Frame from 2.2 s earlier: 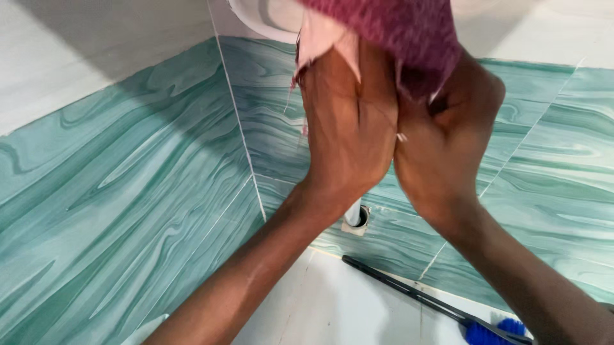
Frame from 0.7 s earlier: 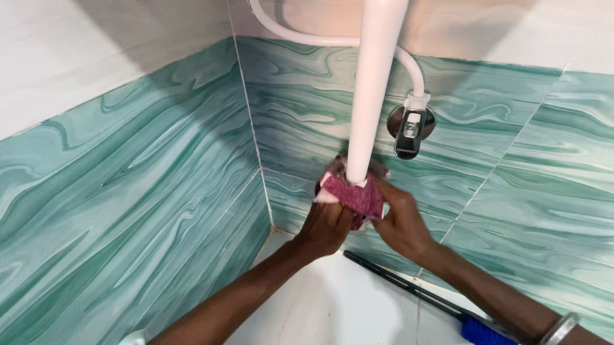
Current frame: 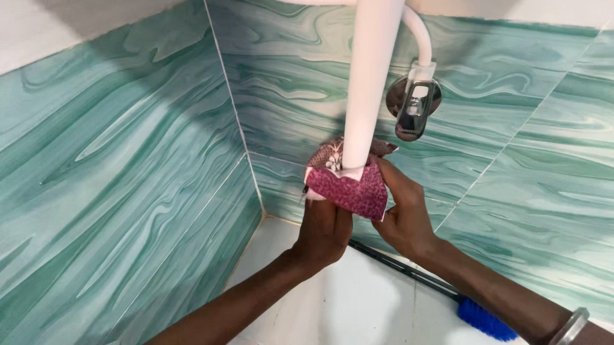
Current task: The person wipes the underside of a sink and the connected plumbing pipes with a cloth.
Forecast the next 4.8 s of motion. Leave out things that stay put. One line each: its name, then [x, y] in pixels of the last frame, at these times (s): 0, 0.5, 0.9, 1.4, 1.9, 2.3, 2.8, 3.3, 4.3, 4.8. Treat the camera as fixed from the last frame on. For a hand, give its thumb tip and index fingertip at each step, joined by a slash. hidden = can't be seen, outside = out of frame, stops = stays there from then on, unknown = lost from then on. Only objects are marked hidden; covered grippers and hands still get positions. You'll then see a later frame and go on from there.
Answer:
maroon and pink patterned cloth: [347, 182] [348, 211] [353, 196] outside outside outside [373, 41] outside outside [350, 120]
left hand: [346, 204]/[349, 193] [352, 220]/[357, 196] [347, 199]/[355, 173] outside outside outside [398, 114]/[402, 108] [398, 92]/[400, 72] [384, 98]/[389, 87] [360, 179]/[360, 166]
right hand: [359, 197]/[363, 154] [371, 228]/[358, 185] [357, 207]/[359, 172] outside outside outside [395, 101]/[383, 78] [406, 34]/outside [422, 4]/outside [361, 151]/[356, 130]

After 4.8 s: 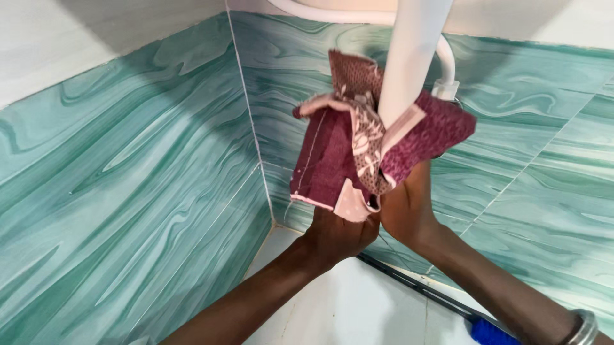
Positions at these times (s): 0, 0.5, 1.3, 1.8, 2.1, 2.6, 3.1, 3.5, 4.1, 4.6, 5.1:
maroon and pink patterned cloth: [369, 139] [369, 146] [372, 130] [361, 138] [444, 80] [419, 151] [397, 216] [432, 160] [379, 224] [415, 160] [398, 210]
left hand: [378, 198]/[378, 185] [374, 199]/[384, 182] [375, 197]/[376, 176] [380, 167]/[381, 125] [446, 6]/[412, 0] [429, 111]/[425, 94] [394, 175]/[401, 156] [409, 97]/[417, 63] [386, 212]/[381, 192] [420, 100]/[415, 100] [404, 182]/[403, 177]
right hand: [379, 170]/[375, 149] [389, 169]/[375, 167] [390, 144]/[384, 139] [396, 162]/[384, 145] outside/[503, 97] [559, 77]/[488, 99] [414, 94]/[411, 78] [456, 84]/[440, 80] [440, 109]/[423, 52] [476, 104]/[462, 55] [458, 115]/[421, 96]

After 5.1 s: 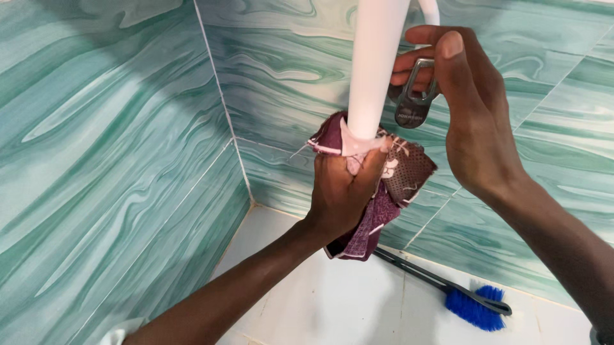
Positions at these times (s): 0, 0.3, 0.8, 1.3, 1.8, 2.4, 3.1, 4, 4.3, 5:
maroon and pink patterned cloth: [376, 182] [357, 193] [347, 197] [323, 192] [383, 97] [343, 181] [355, 166] [355, 78] [339, 156] [385, 71]
left hand: [384, 150]/[383, 144] [366, 184]/[366, 176] [357, 199]/[364, 178] [318, 159]/[318, 152] [366, 104]/[343, 75] [347, 205]/[352, 176] [344, 174]/[332, 156] [347, 110]/[353, 82] [325, 185]/[326, 181] unknown
right hand: [451, 51]/[406, 40] [397, 78]/[378, 82] [387, 97]/[370, 93] [405, 105]/[378, 77] [509, 51]/[436, 10] [330, 216]/[376, 113] [378, 188]/[394, 147] [376, 103]/[419, 43] [355, 187]/[362, 154] [397, 93]/[435, 17]

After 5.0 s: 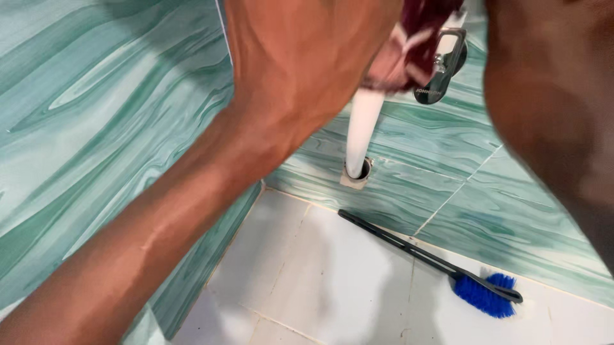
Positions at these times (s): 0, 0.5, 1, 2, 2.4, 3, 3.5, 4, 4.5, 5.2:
maroon and pink patterned cloth: [408, 43] [385, 55] [348, 161] hidden hidden [371, 118] [384, 79] [367, 82] [347, 170] [358, 154]
right hand: [419, 67]/outside [405, 69]/[414, 15] [348, 201]/[359, 153] unknown

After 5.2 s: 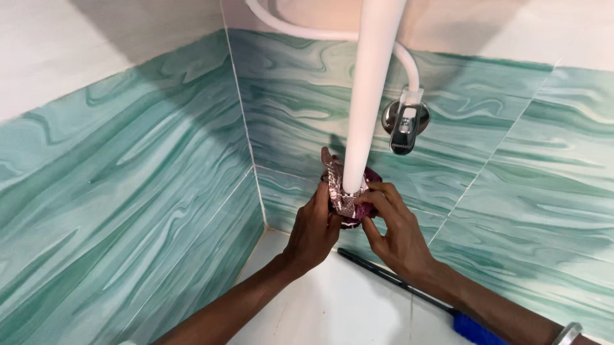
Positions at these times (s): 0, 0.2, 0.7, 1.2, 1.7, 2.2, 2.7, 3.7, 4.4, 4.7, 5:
maroon and pink patterned cloth: [347, 196] [360, 162] outside [383, 6] [370, 74] [352, 116] [375, 49] [334, 117] [330, 178] [342, 162] [383, 76]
left hand: [338, 209]/[336, 190] [348, 176]/[340, 161] outside [376, 69]/[363, 23] [373, 100]/[350, 67] [345, 152]/[347, 145] [355, 111]/[351, 102] [343, 151]/[340, 124] [335, 199]/[336, 199] [337, 175]/[341, 176] [349, 79]/[349, 76]
right hand: [363, 218]/[358, 201] [375, 189]/[374, 162] unknown

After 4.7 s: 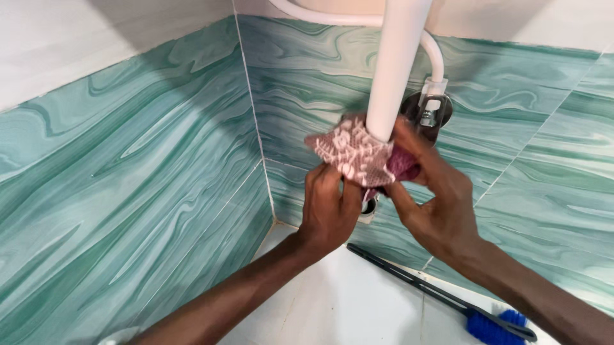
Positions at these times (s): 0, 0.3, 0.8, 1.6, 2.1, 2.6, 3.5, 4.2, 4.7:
maroon and pink patterned cloth: [363, 156] [425, 54] [352, 182] [370, 117] [356, 163] [355, 152] [347, 200] [344, 215] [350, 175]
left hand: [356, 170]/[361, 171] [383, 57]/[381, 54] [350, 201]/[352, 199] [366, 149]/[365, 143] [354, 182]/[356, 181] [353, 179]/[355, 172] [347, 221]/[349, 210] [357, 240]/[359, 224] [366, 201]/[373, 188]
right hand: [388, 182]/[402, 123] [426, 82]/[440, 47] [371, 203]/[369, 185] [403, 144]/[403, 124] [384, 183]/[379, 163] [382, 172]/[380, 159] [370, 216]/[369, 198] [370, 233]/[359, 213] [383, 197]/[379, 175]

